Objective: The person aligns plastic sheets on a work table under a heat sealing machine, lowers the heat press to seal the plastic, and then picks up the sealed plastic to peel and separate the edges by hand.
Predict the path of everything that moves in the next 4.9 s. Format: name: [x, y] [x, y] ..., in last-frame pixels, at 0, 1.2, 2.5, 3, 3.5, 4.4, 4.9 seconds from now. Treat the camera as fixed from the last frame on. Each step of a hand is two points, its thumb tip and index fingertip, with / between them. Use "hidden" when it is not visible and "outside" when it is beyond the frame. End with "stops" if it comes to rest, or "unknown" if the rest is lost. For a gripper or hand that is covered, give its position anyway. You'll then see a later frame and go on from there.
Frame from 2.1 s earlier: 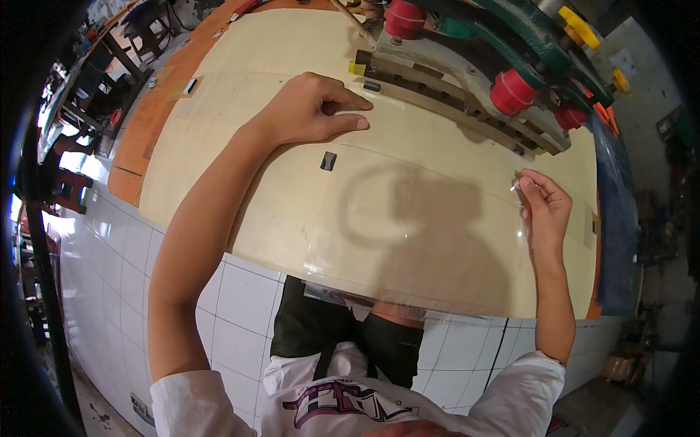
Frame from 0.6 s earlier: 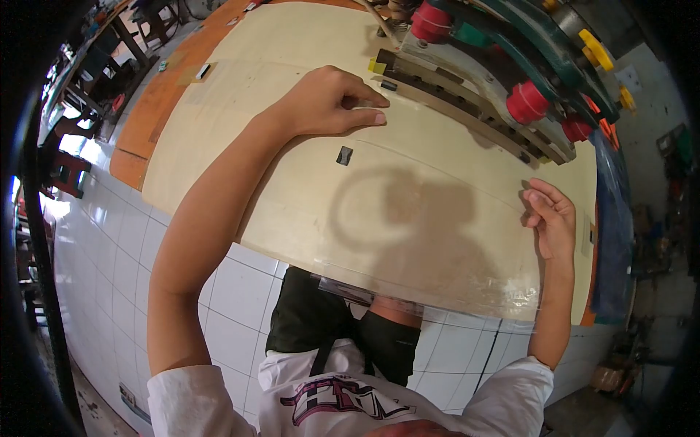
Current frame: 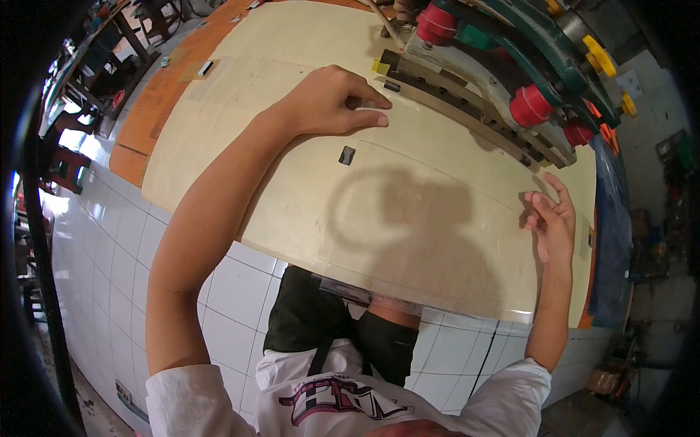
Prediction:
clear plastic sheet: [437, 214] [440, 216] [434, 222] [428, 219] stops
left hand: [382, 123]/[380, 108] [382, 125]/[386, 106] [381, 121]/[380, 112] [377, 104]/[361, 105] [375, 102]/[362, 103] [380, 123]/[359, 109] [382, 121]/[367, 106]
right hand: [537, 192]/[534, 179] [538, 197]/[526, 198] [474, 313]/[463, 290] [442, 301]/[433, 273] [440, 297]/[431, 269] [490, 316]/[464, 298] [483, 309]/[462, 301]

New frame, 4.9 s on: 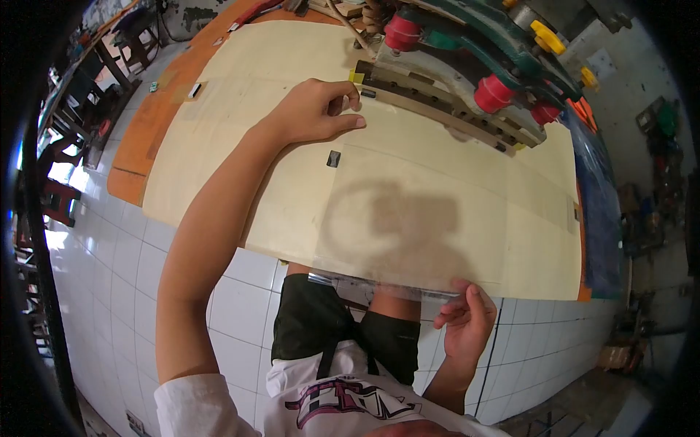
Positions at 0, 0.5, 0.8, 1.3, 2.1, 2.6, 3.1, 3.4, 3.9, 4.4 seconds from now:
clear plastic sheet: [413, 208] [415, 208] [416, 208] [413, 207] [414, 208] [426, 207] [432, 199] stops
left hand: [362, 124]/[347, 113] [359, 122]/[351, 109] [358, 122]/[350, 109] [358, 124]/[354, 113] [360, 122]/[358, 112] stops
right hand: [477, 285]/[457, 281] [474, 285]/[456, 284] [473, 285]/[455, 283] [475, 284]/[455, 283] [487, 295]/[463, 287] [520, 197]/[515, 187] [510, 177]/[506, 169] [509, 177]/[504, 170] [509, 177]/[507, 165] [509, 176]/[507, 163]

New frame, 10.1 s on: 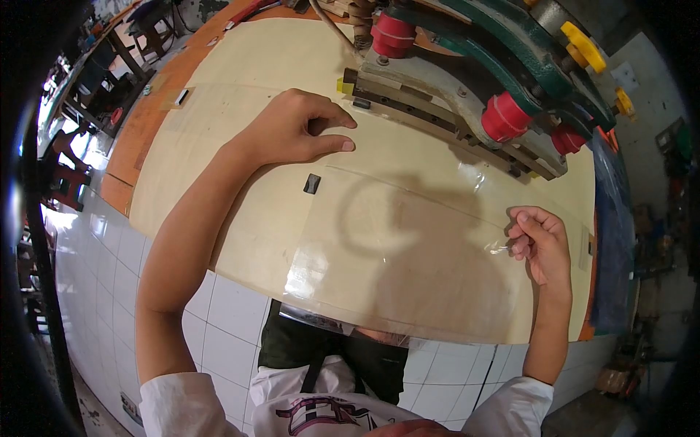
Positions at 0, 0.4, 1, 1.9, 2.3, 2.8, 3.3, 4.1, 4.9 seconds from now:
clear plastic sheet: [412, 231] [413, 231] [413, 231] [418, 227] [418, 230] [420, 231] [420, 229] [422, 227] [432, 234]
right hand: [524, 211]/[512, 213] [522, 211]/[512, 215] [521, 211]/[511, 214] [518, 211]/[518, 193] [518, 213]/[516, 198] [520, 214]/[516, 198] [521, 212]/[518, 198] [524, 212]/[522, 195] [525, 214]/[524, 199]

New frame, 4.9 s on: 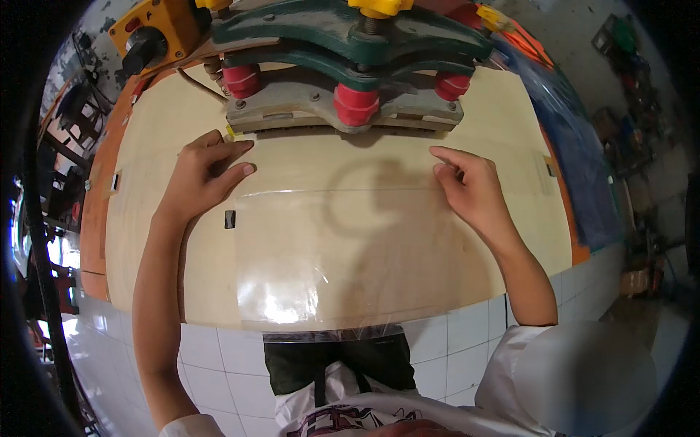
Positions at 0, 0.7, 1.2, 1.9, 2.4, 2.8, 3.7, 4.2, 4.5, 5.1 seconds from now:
left hand: [248, 170]/[244, 146] [247, 168]/[243, 143] [246, 170]/[241, 143] [244, 164]/[241, 139] [241, 161]/[237, 138] [243, 162]/[240, 137] [241, 162]/[241, 140] [216, 159]/[228, 149] [210, 162]/[223, 152] [160, 134]/[166, 129]
right hand: [442, 169]/[438, 154] [441, 170]/[436, 153] [437, 169]/[433, 154] [440, 165]/[436, 150] [444, 174]/[439, 155] [445, 174]/[440, 153] [443, 171]/[438, 150] [440, 172]/[434, 150] [445, 170]/[438, 153] [458, 173]/[453, 174]

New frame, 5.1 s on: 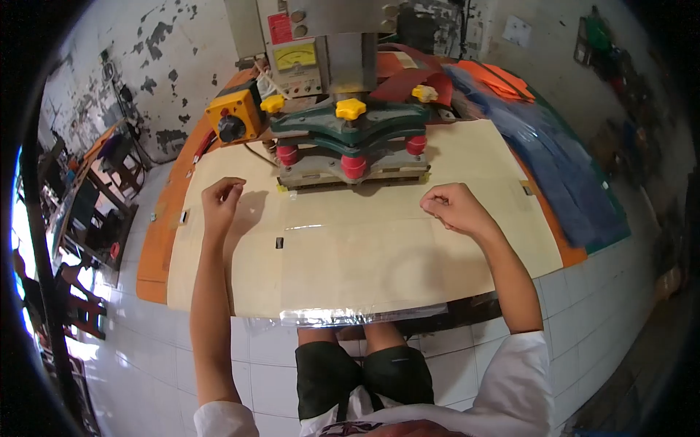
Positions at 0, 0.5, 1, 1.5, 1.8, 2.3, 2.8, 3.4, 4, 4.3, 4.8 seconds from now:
left hand: [239, 186]/[243, 184] [192, 177]/[196, 172] [177, 185]/[180, 180] [176, 187]/[178, 181] [177, 186]/[178, 181] [177, 186]/[179, 181] [176, 187]/[178, 181] [177, 187]/[177, 182] [181, 185]/[182, 182] [199, 187]/[202, 182] [220, 183]/[223, 179]
right hand: [427, 204]/[426, 206] [501, 147]/[501, 172] [554, 161]/[543, 173] [555, 173]/[546, 178] [555, 173]/[546, 177] [553, 174]/[545, 177] [552, 173]/[544, 178] [542, 166]/[529, 171] [504, 184]/[516, 181] [495, 193]/[513, 187] [496, 193]/[511, 183]

